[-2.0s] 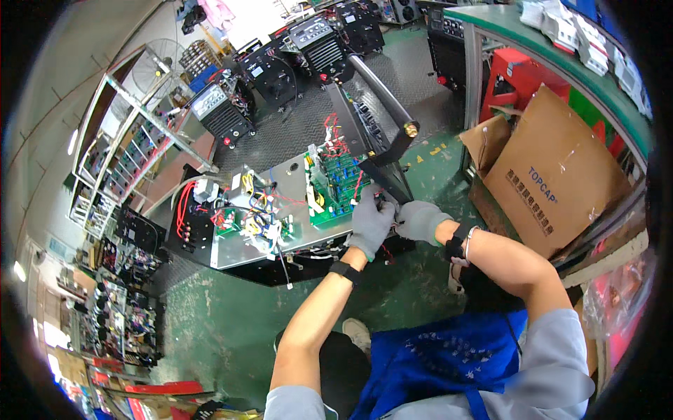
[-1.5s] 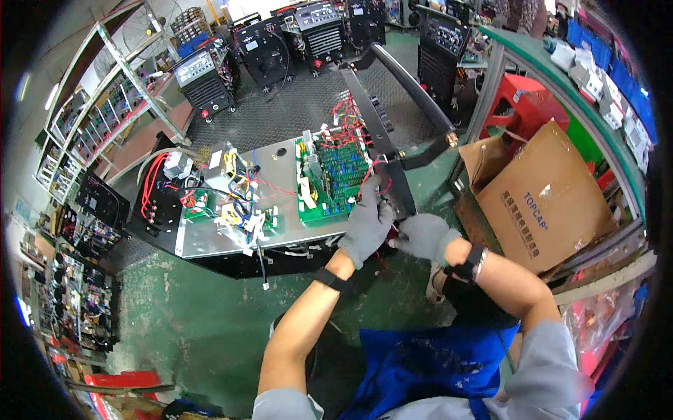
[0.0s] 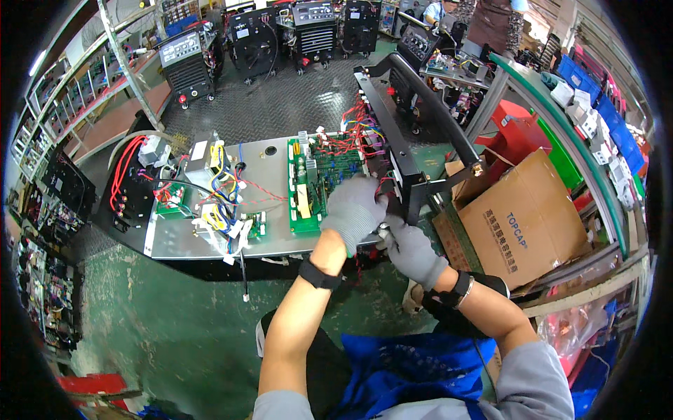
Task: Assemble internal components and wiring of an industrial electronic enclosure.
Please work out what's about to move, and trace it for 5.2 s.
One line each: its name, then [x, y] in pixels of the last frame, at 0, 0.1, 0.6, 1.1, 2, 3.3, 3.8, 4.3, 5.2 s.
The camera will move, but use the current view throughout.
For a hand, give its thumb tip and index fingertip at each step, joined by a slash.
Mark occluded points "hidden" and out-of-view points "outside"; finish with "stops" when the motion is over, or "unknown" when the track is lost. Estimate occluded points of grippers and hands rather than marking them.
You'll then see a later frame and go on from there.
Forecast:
short red wire with white connector: [383, 187] [382, 188] [375, 199] [380, 192] [375, 197] [384, 187] [389, 186] [387, 185] [385, 183]
left hand: [383, 198]/[371, 192] [379, 203]/[369, 193] [375, 217]/[373, 218] [375, 205]/[365, 211] [372, 216]/[376, 207] [360, 204]/[364, 191] [365, 205]/[365, 194] [362, 204]/[363, 194] [360, 199]/[363, 190]
right hand: [386, 234]/[384, 218] [384, 233]/[385, 216] [381, 225]/[383, 217] [384, 231]/[392, 203] [378, 220]/[386, 212] [391, 212]/[397, 206] [392, 209]/[399, 204] [385, 215]/[392, 200] [387, 225]/[393, 196]

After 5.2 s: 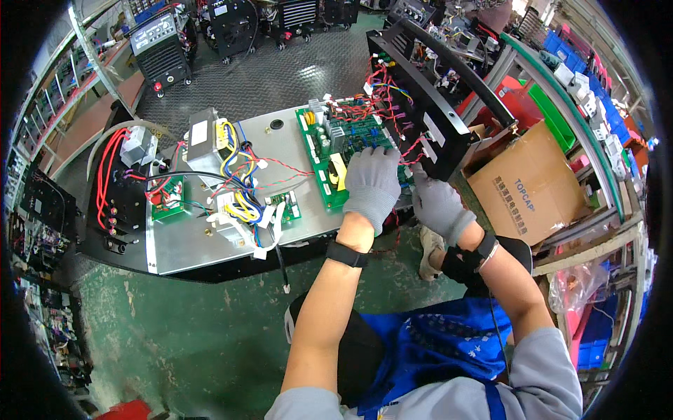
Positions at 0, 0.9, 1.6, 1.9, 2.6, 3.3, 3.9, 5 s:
left hand: [387, 171]/[391, 161] [383, 172]/[386, 160] [405, 189]/[391, 151] [392, 186]/[391, 162] [406, 164]/[385, 157] [398, 161]/[400, 147] [363, 151]/[360, 144] [339, 145]/[341, 135]
right hand: [416, 197]/[418, 166] [406, 196]/[410, 182] [437, 195]/[425, 199] [455, 174]/[428, 161] [418, 189]/[411, 197] [398, 177]/[394, 174] [401, 230]/[398, 221] [444, 129]/[456, 102]

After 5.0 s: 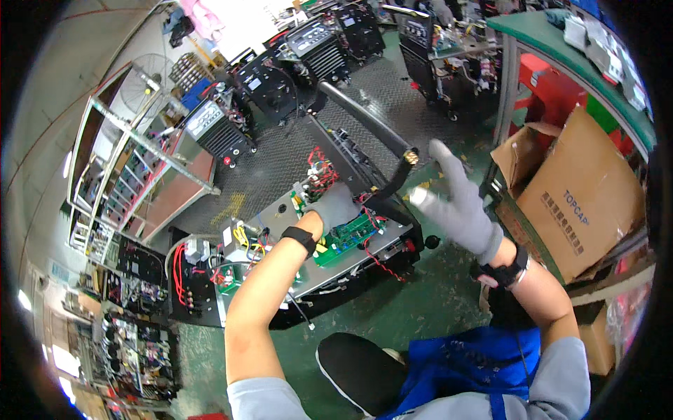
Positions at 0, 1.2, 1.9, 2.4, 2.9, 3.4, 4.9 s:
red and black twisted wire: [379, 262] [379, 262] [379, 262] [400, 284] [346, 328] [376, 302] [307, 284]
left hand: [359, 210]/[362, 197] [365, 204]/[372, 187] [384, 245]/[380, 235] [407, 289]/[410, 281] [338, 346]/[349, 346] [371, 321]/[366, 317] [271, 301]/[249, 287]
right hand: [411, 197]/[431, 151] [377, 171]/[382, 167] [405, 171]/[402, 161] [423, 191]/[425, 167] [360, 322]/[336, 306] [377, 334]/[391, 320] [315, 301]/[307, 286]

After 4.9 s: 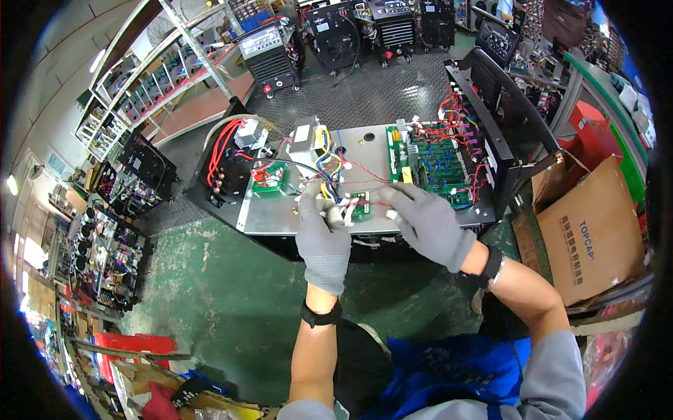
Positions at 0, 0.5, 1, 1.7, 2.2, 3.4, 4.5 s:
red and black twisted wire: [374, 203] hidden hidden hidden hidden hidden [420, 217]
black cable with white plug: [320, 173] [320, 173] [320, 173] [320, 173] [320, 173] [320, 173] [298, 147]
left hand: [331, 209]/[317, 184] [344, 209]/[319, 184] [324, 220]/[313, 193] [342, 207]/[324, 183] [329, 205]/[320, 185] [326, 208]/[320, 193] [273, 223]/[273, 214]
right hand: [392, 217]/[387, 200] [344, 177]/[343, 172] [356, 186]/[357, 182] [354, 184]/[355, 180] [356, 187]/[357, 181] [348, 193]/[347, 185] [313, 165]/[335, 164]

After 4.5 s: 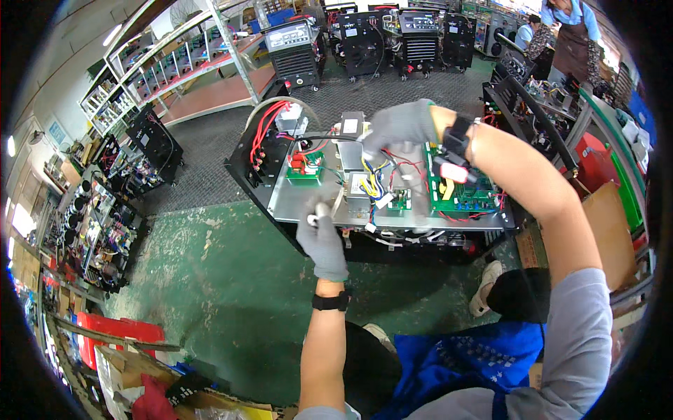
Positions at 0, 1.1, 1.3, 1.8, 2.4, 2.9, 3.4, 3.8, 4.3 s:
black cable with white plug: [352, 138] [369, 111] stops
yellow and blue wire bundle: [371, 184] [387, 156] [404, 150] [393, 177] [377, 178] [385, 172] [398, 170] [405, 171] [405, 172]
white sleeved cable: [336, 203] [389, 209] [382, 200] [381, 193] hidden hidden hidden hidden hidden
left hand: [321, 207]/[320, 198] [338, 229]/[341, 208] [379, 216]/[381, 208] [380, 216]/[378, 206] [370, 201]/[359, 206] [370, 197]/[355, 201] [378, 204]/[364, 206] [375, 200]/[366, 205] [371, 198]/[364, 202]
right hand: [372, 155]/[390, 158] [407, 128]/[396, 128] [437, 129]/[430, 129] [421, 180]/[409, 174] [403, 339]/[393, 336] [406, 336]/[398, 330] [415, 333]/[405, 324] [419, 328]/[410, 319] [419, 329]/[409, 321]

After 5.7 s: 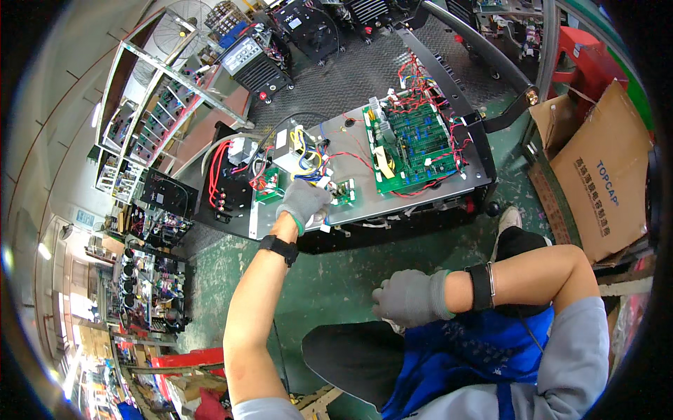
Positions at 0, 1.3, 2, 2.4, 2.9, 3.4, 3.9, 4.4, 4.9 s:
open black welding machine chassis: [350, 170] [350, 170] [350, 170] [353, 157] [363, 174] [374, 159] [368, 171] [367, 164] [384, 169]
yellow and blue wire bundle: [311, 176] [372, 174] stops
left hand: [331, 197]/[327, 202] [335, 206]/[321, 200] [217, 209]/[208, 197] [226, 228]/[220, 211] [263, 278]/[229, 269] [218, 186]/[236, 178] [233, 182]/[251, 173] [230, 194]/[245, 179] [229, 237]/[244, 215]
right hand: [399, 317]/[392, 310] [476, 153]/[458, 85] [490, 69]/[487, 51] [468, 41]/[461, 30] [468, 22]/[464, 12] [436, 153]/[447, 109] [417, 176]/[424, 149] [425, 151]/[424, 131] [437, 149]/[430, 131]

